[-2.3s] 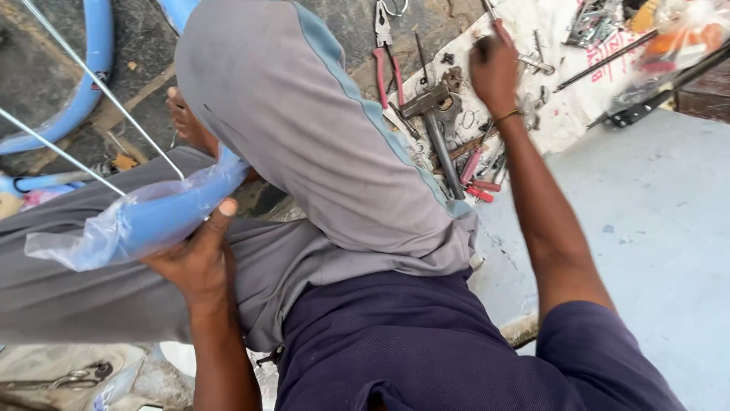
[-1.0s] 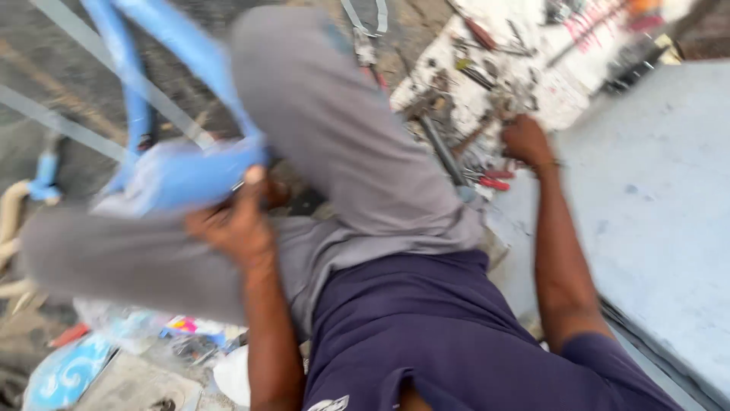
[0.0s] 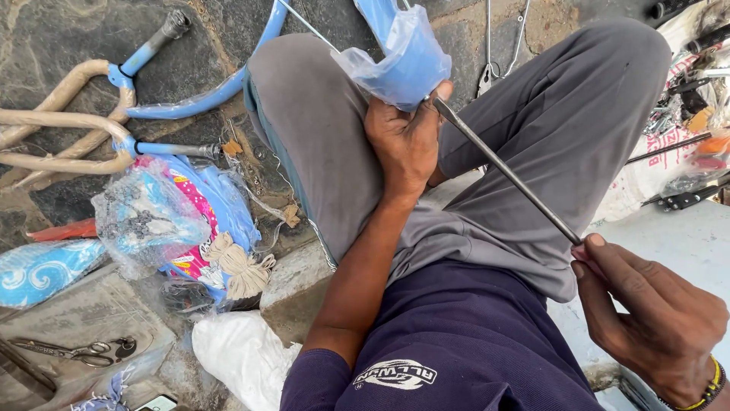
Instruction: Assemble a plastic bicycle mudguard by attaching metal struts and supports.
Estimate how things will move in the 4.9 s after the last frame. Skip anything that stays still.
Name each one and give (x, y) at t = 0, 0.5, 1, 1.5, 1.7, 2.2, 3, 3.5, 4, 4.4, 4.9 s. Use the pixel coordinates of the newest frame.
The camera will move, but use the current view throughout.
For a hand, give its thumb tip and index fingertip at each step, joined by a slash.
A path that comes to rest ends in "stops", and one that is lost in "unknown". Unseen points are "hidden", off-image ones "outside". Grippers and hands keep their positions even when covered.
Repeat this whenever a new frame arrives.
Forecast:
plastic-wrapped blue mudguard with wire struts: (397, 51) (404, 57) (409, 59) (408, 84) (420, 80) (411, 75) (415, 79) (417, 76) (418, 84) (412, 78) (416, 87)
long screwdriver with pink handle: (530, 196) (522, 207) (528, 214) (561, 186) (565, 201) (533, 234) (529, 227) (520, 238) (518, 238) (513, 233) (509, 232)
left hand: (439, 89)/(427, 80) (455, 95)/(435, 84) (462, 98)/(443, 91) (485, 130)/(474, 112) (468, 116)/(458, 106) (457, 114)/(445, 106) (459, 119)/(440, 105) (455, 118)/(441, 105) (456, 121)/(440, 106) (449, 115)/(438, 103) (446, 118)/(438, 108)
right hand: (582, 262)/(590, 234) (576, 269)/(588, 245) (571, 272)/(589, 251) (578, 269)/(574, 245) (590, 293)/(620, 252) (574, 299)/(587, 265) (578, 293)/(592, 272) (571, 292)/(550, 287) (551, 295)/(571, 283) (553, 303)/(545, 296) (544, 294)/(559, 275)

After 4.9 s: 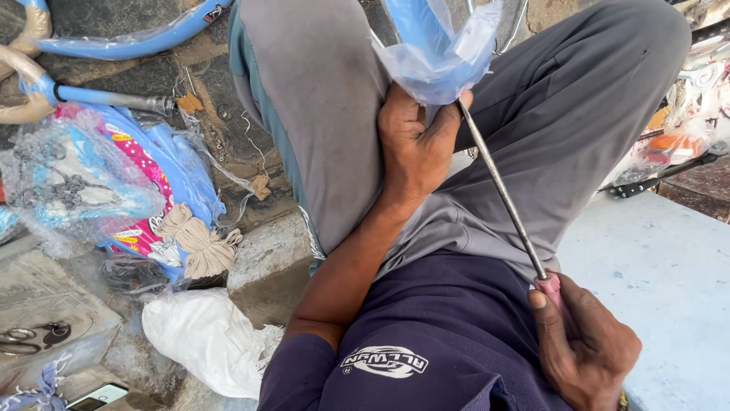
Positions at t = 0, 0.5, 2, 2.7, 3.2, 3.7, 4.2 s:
plastic-wrapped blue mudguard with wire struts: (433, 51) (427, 48) (402, 37) (369, 48) (367, 51) (361, 94) (360, 113)
long screwdriver with pink handle: (516, 223) (512, 213) (629, 103) (481, 26) stops
small silver wrench: hidden hidden hidden (393, 7) (399, 35) (409, 76) (424, 141)
left hand: (463, 92)/(456, 79) (452, 91)/(443, 78) (412, 95)/(401, 66) (331, 124)/(344, 122) (359, 108)/(385, 130) (432, 212)/(396, 146) (417, 205)/(369, 147)
right hand: (539, 286)/(554, 267) (546, 286)/(541, 266) (594, 188)/(600, 188) (414, 14)/(408, 2) (416, 6)/(418, 11) unknown

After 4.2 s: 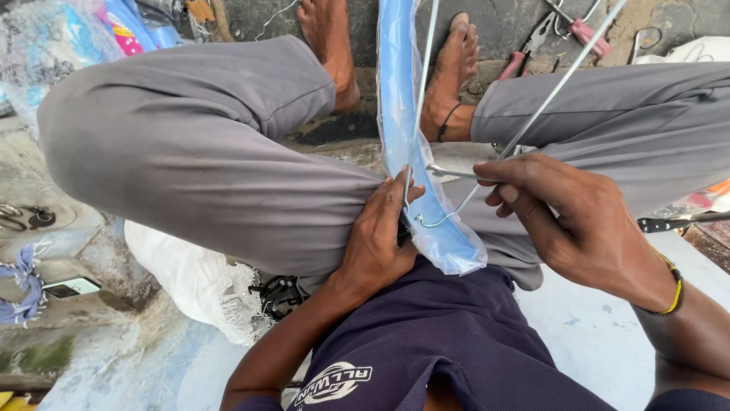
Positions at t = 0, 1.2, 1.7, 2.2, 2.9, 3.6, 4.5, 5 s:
plastic-wrapped blue mudguard with wire struts: (399, 120) (431, 115) (416, 96) (474, 46) outside outside outside outside
long screwdriver with pink handle: (574, 24) (574, 24) (574, 24) (579, 87) (596, 313) (542, 290) (526, 260) (545, 283)
small silver wrench: (459, 175) (442, 225) (438, 251) hidden hidden hidden hidden hidden
left hand: (428, 234)/(398, 165) (442, 250)/(425, 193) (438, 243)/(442, 215) (449, 203)/(437, 185) (561, 78)/(539, 32) (560, 91)/(545, 19) (564, 57)/(559, 22) (559, 67)/(545, 19)
right hand: (507, 196)/(488, 174) (463, 260)/(455, 235) (538, 257)/(527, 216) (626, 18)/(613, 2) (578, 362)/(627, 333) (527, 356)/(562, 354) (530, 345)/(530, 323) (523, 359)/(558, 344)

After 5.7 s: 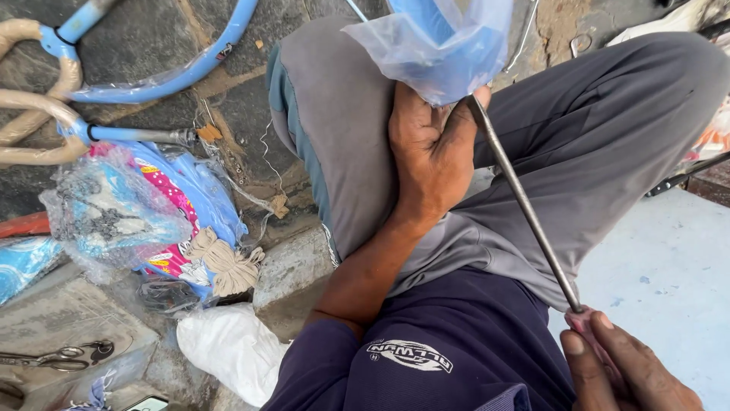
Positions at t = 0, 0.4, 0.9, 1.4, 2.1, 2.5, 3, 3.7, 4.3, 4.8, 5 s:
plastic-wrapped blue mudguard with wire struts: (439, 43) (423, 36) (378, 46) (334, 57) (328, 38) (337, 47) (439, 22) outside (19, 106) outside outside
long screwdriver with pink handle: (545, 245) (533, 235) (595, 204) hidden hidden hidden hidden hidden hidden hidden hidden
left hand: (481, 95)/(464, 81) (477, 91)/(456, 69) (484, 173)/(468, 150) (466, 186)/(477, 154) (463, 192)/(476, 148) (481, 183)/(494, 159) (450, 229)/(427, 193) outside outside/(68, 5) outside outside
right hand: (574, 331)/(587, 313) (587, 319)/(572, 297) (608, 202)/(602, 207) (508, 168)/(488, 144) (468, 184)/(446, 171) (531, 98)/(541, 91) (481, 62)/(487, 19) (443, 106)/(442, 32) outside outside unknown

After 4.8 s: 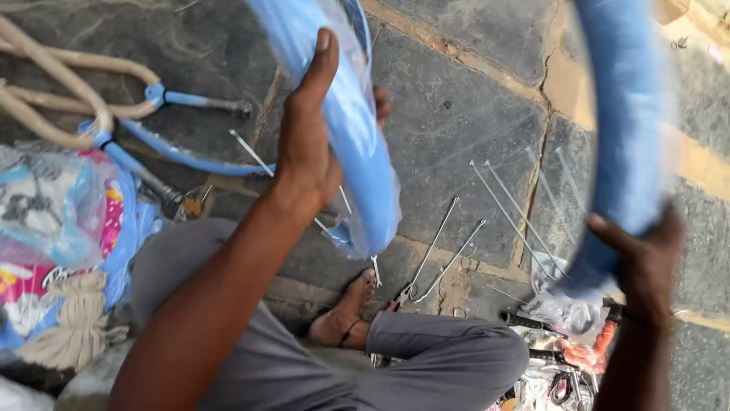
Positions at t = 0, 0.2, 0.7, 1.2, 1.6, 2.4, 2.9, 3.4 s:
plastic-wrapped blue mudguard with wire struts: (348, 108) (391, 97) (455, 106) (479, 107) (481, 107) (467, 141) stops
stack of blue mudguards with struts: (630, 126) (612, 123) (558, 116) (494, 103) (475, 80) (472, 198) stops
blue mudguard with sticker: (222, 167) (222, 167) (222, 167) (222, 167) (222, 167) (322, 72) (210, 251) outside
left hand: (319, 41)/(364, 60) (309, 8)/(374, 24) (389, 78)/(465, 73) (357, 63)/(397, 75) (121, 39)/(190, 20) (239, 45)/(264, 60) (426, 159)/(423, 140) (371, 200)/(378, 189)

